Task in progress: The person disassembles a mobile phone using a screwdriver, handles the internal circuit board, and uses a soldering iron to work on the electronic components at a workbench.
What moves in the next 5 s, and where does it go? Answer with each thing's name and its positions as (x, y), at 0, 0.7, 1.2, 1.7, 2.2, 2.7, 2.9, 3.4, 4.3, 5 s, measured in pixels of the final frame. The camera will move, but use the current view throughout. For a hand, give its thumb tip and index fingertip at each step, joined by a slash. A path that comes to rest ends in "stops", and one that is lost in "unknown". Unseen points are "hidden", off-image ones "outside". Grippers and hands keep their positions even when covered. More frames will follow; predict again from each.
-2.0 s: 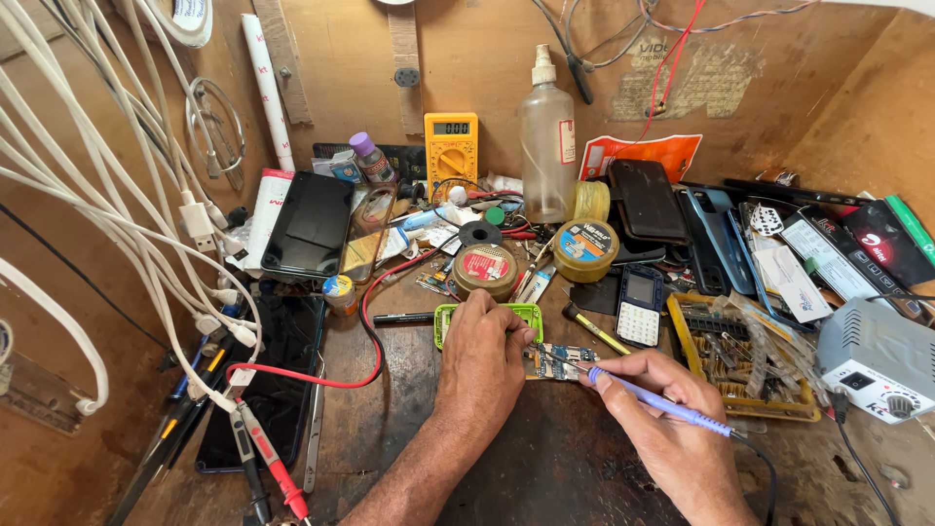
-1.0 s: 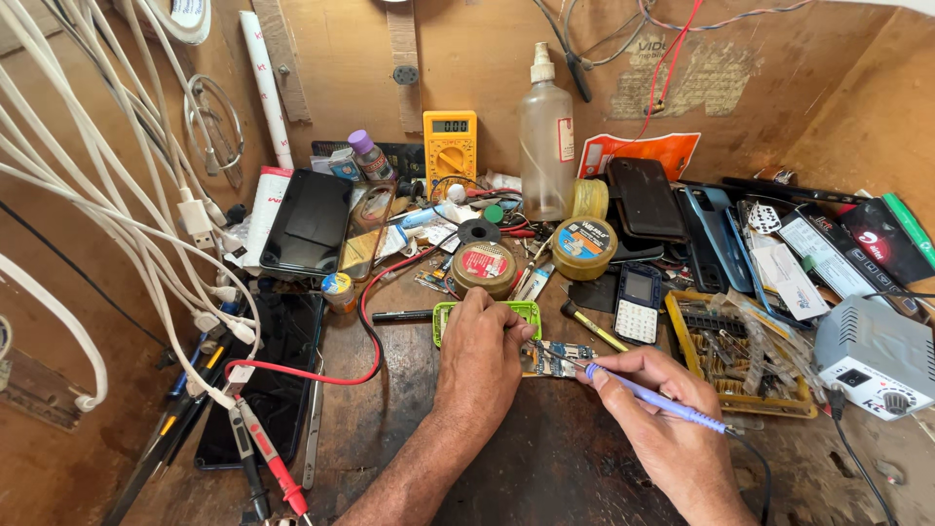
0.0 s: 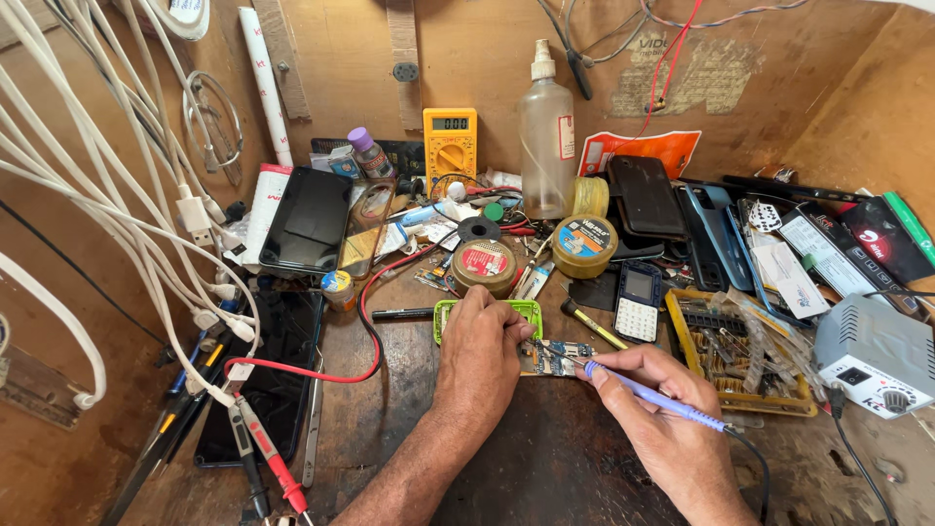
purple soldering iron: (647, 394) (648, 393) (648, 393) (662, 391) (633, 390) (626, 399) (635, 398) (653, 397) (656, 398) (624, 396)
lime green phone housing: (489, 320) (489, 320) (489, 320) (489, 320) (489, 320) (489, 320) (489, 320) (489, 322) (477, 265) (480, 258)
left hand: (524, 327)/(516, 326) (526, 325)/(515, 326) (524, 318)/(512, 326) (518, 308)/(508, 314) (518, 306)/(506, 312) (512, 302)/(503, 304) (496, 290)/(491, 292) (471, 321)/(457, 295) (453, 261)/(443, 264) (477, 263)/(475, 256)
right hand: (600, 376)/(594, 368) (600, 376)/(594, 368) (598, 376)/(594, 371) (616, 366)/(606, 357) (591, 375)/(594, 336) (580, 397)/(588, 358) (589, 391)/(597, 354) (610, 375)/(620, 345) (614, 377)/(625, 345) (575, 390)/(592, 341)

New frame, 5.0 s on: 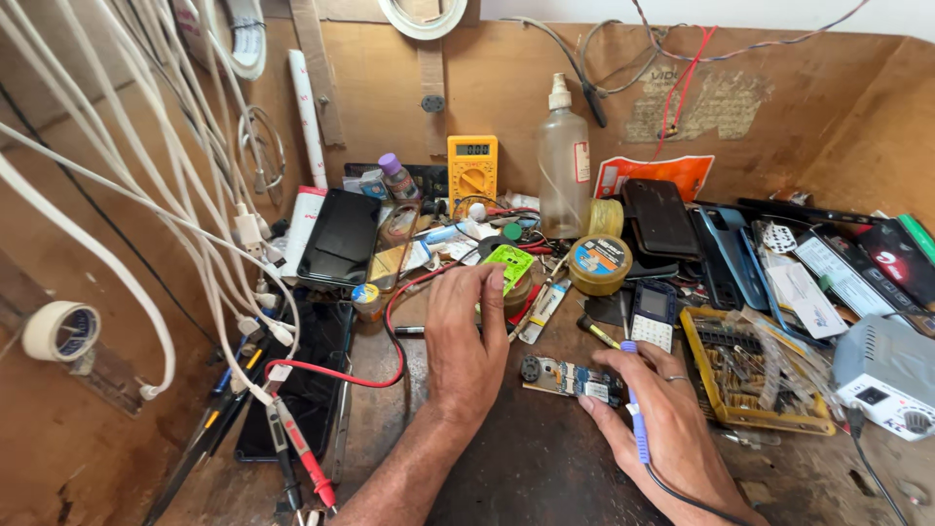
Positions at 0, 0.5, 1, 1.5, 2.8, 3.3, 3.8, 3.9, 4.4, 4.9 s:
purple soldering iron: (636, 406) (650, 407) (703, 407) (758, 423) outside outside outside outside outside outside
phone circuit board with screen: (571, 380) (585, 383) (592, 387) (598, 387) (602, 383) (609, 384) (608, 386) (605, 387) (601, 382) (578, 342)
left hand: (496, 276)/(494, 271) (535, 310)/(534, 299) (557, 363)/(581, 316) (573, 381)/(596, 332) (603, 405)/(626, 349) (622, 401)/(637, 343) (619, 409)/(644, 351) (610, 407)/(636, 354) (604, 402)/(618, 339) (585, 324)/(581, 289)
right hand: (588, 400)/(604, 353) (591, 410)/(622, 373) (641, 377)/(665, 357) (736, 367)/(715, 330) outside outside outside outside (707, 386)/(689, 408) (675, 384)/(667, 402)

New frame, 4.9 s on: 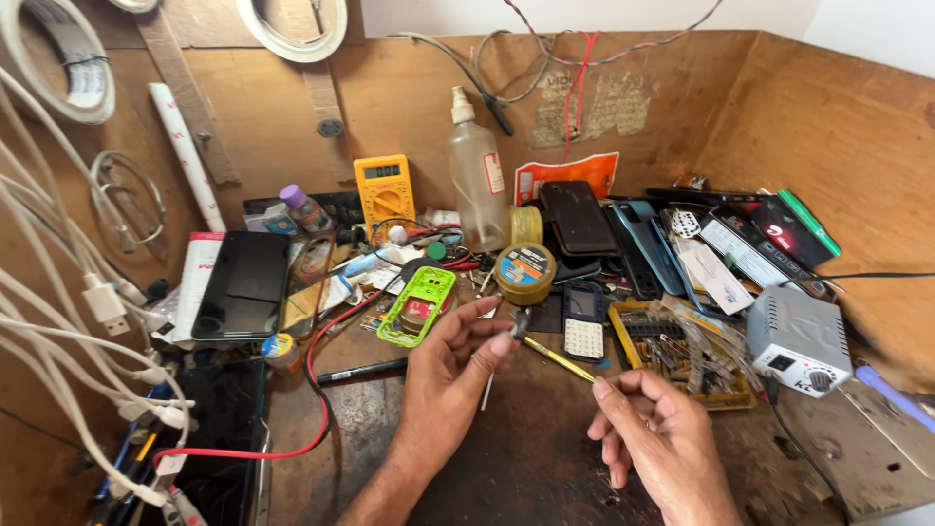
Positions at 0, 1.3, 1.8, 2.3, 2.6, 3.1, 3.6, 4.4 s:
phone circuit board with screen: (503, 358) (494, 363) (492, 364) (494, 369) (495, 369) (493, 372) (493, 369) (483, 362)
left hand: (504, 341)/(498, 304) (472, 332)/(502, 332) (474, 334)/(503, 331) (478, 338)/(506, 331) (478, 337)/(506, 333) (477, 337)/(500, 331) (475, 336)/(499, 328) (482, 353)/(489, 326)
right hand: (601, 383)/(598, 400) (507, 336)/(516, 312) (512, 336)/(518, 315) (512, 338)/(524, 326) (518, 339)/(528, 334) (510, 361)/(515, 332) (514, 364)/(511, 354) (493, 397)/(492, 370)

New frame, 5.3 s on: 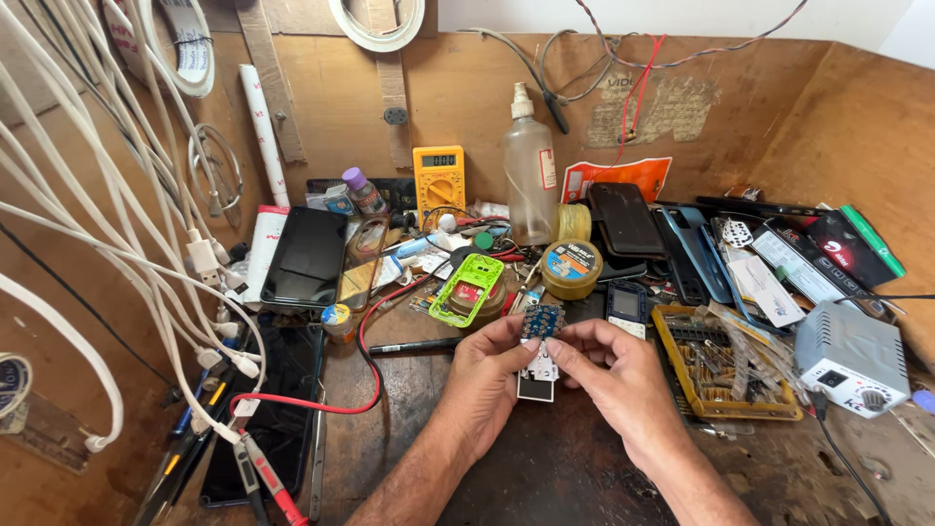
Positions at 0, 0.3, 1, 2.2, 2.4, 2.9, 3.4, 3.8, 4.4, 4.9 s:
phone circuit board with screen: (539, 351) (549, 350) (567, 342) (564, 348) (561, 347) (557, 342) (549, 341) (548, 336) (574, 338) (551, 385)
left hand: (534, 343)/(540, 321) (530, 327)/(542, 318) (555, 368)/(558, 324) (550, 369)/(556, 330) (549, 366)/(553, 329) (542, 354)/(551, 327) (537, 339)/(538, 323) (535, 336)/(532, 318) (518, 313)/(544, 326) (545, 366)/(554, 374)
right hand: (552, 347)/(553, 343) (564, 343)/(560, 342) (583, 336)/(578, 337) (573, 364)/(568, 347) (573, 370)/(563, 346) (561, 384)/(559, 345) (555, 390)/(549, 346) (568, 348)/(568, 345) (586, 353)/(597, 337) (587, 395)/(574, 367)

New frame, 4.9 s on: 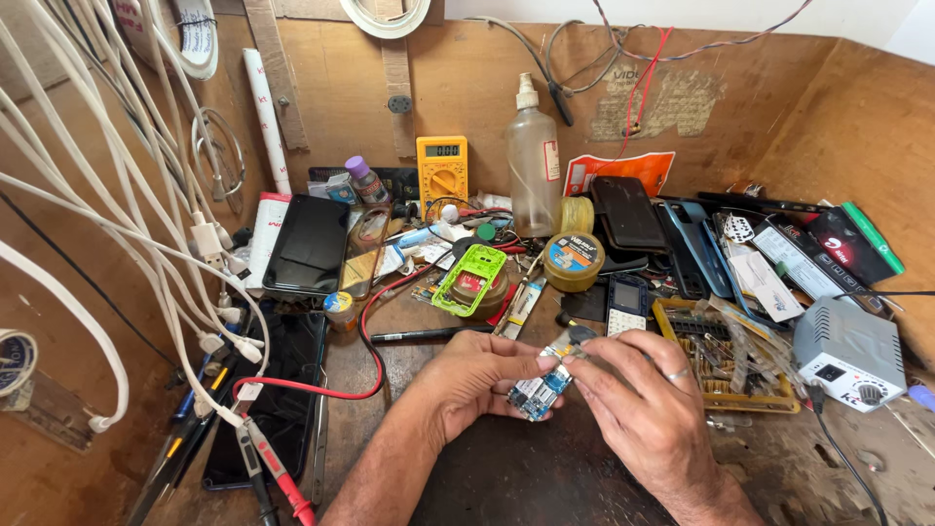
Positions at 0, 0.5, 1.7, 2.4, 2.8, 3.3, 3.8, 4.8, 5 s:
left hand: (545, 356)/(553, 364) (549, 360)/(547, 359) (549, 375)/(542, 364) (547, 383)/(544, 366) (545, 379)/(539, 358) (546, 379)/(539, 362) (539, 374)/(532, 357) stops
right hand: (586, 386)/(574, 358) (585, 354)/(584, 339) (573, 363)/(573, 344) (570, 369)/(571, 349) (570, 368)/(569, 350) (572, 368)/(574, 349) (631, 348)/(625, 340) (622, 376)/(620, 346) (636, 354)/(643, 338)

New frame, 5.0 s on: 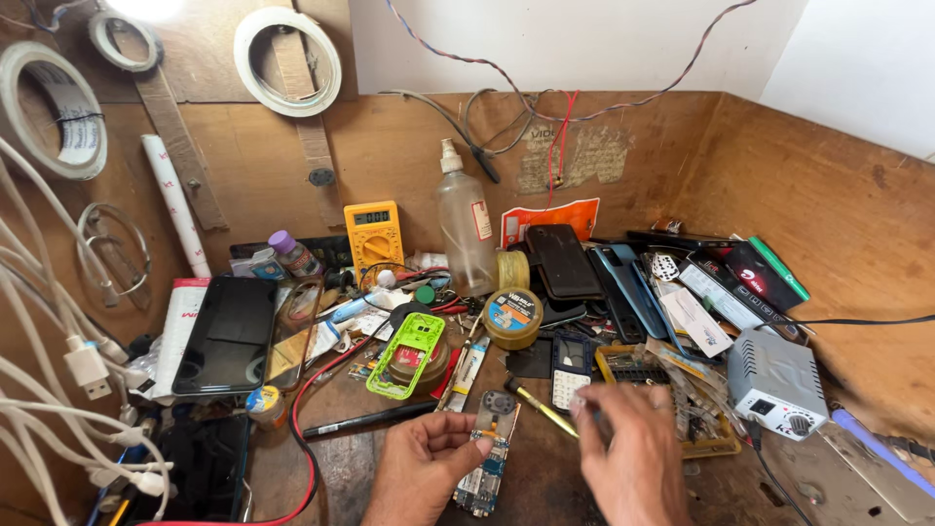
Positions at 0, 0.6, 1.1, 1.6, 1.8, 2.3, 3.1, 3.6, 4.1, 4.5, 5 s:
phone circuit board with screen: (486, 453) (491, 454) (488, 454) (484, 455) (484, 457) (481, 456) (492, 445) (506, 439) stops
lime green phone housing: (406, 355) (406, 355) (406, 355) (406, 355) (406, 355) (406, 355) (406, 355) (406, 355) (421, 341) (359, 292) (360, 340)
round tin with red label: (416, 365) (416, 365) (416, 365) (416, 365) (416, 365) (416, 365) (416, 365) (416, 365) (394, 336) (374, 309) (375, 353)
dark phone front cover with white keypad: (571, 374) (571, 374) (572, 396) (577, 390) stops
left hand: (488, 446)/(483, 426) (491, 447)/(484, 429) (488, 448)/(483, 428) (486, 449)/(479, 429) (485, 450)/(478, 431) (484, 449)/(479, 430) (486, 440)/(484, 422) (438, 391)/(431, 385) (452, 367)/(408, 340) (391, 320)/(348, 314) (391, 372)/(345, 356)
right hand: (578, 411)/(583, 394) (539, 398)/(598, 367) (563, 430)/(611, 382) (550, 441)/(578, 412) (545, 445)/(563, 434) (520, 416)/(544, 349) (506, 430)/(505, 425) (525, 424)/(524, 423) stops

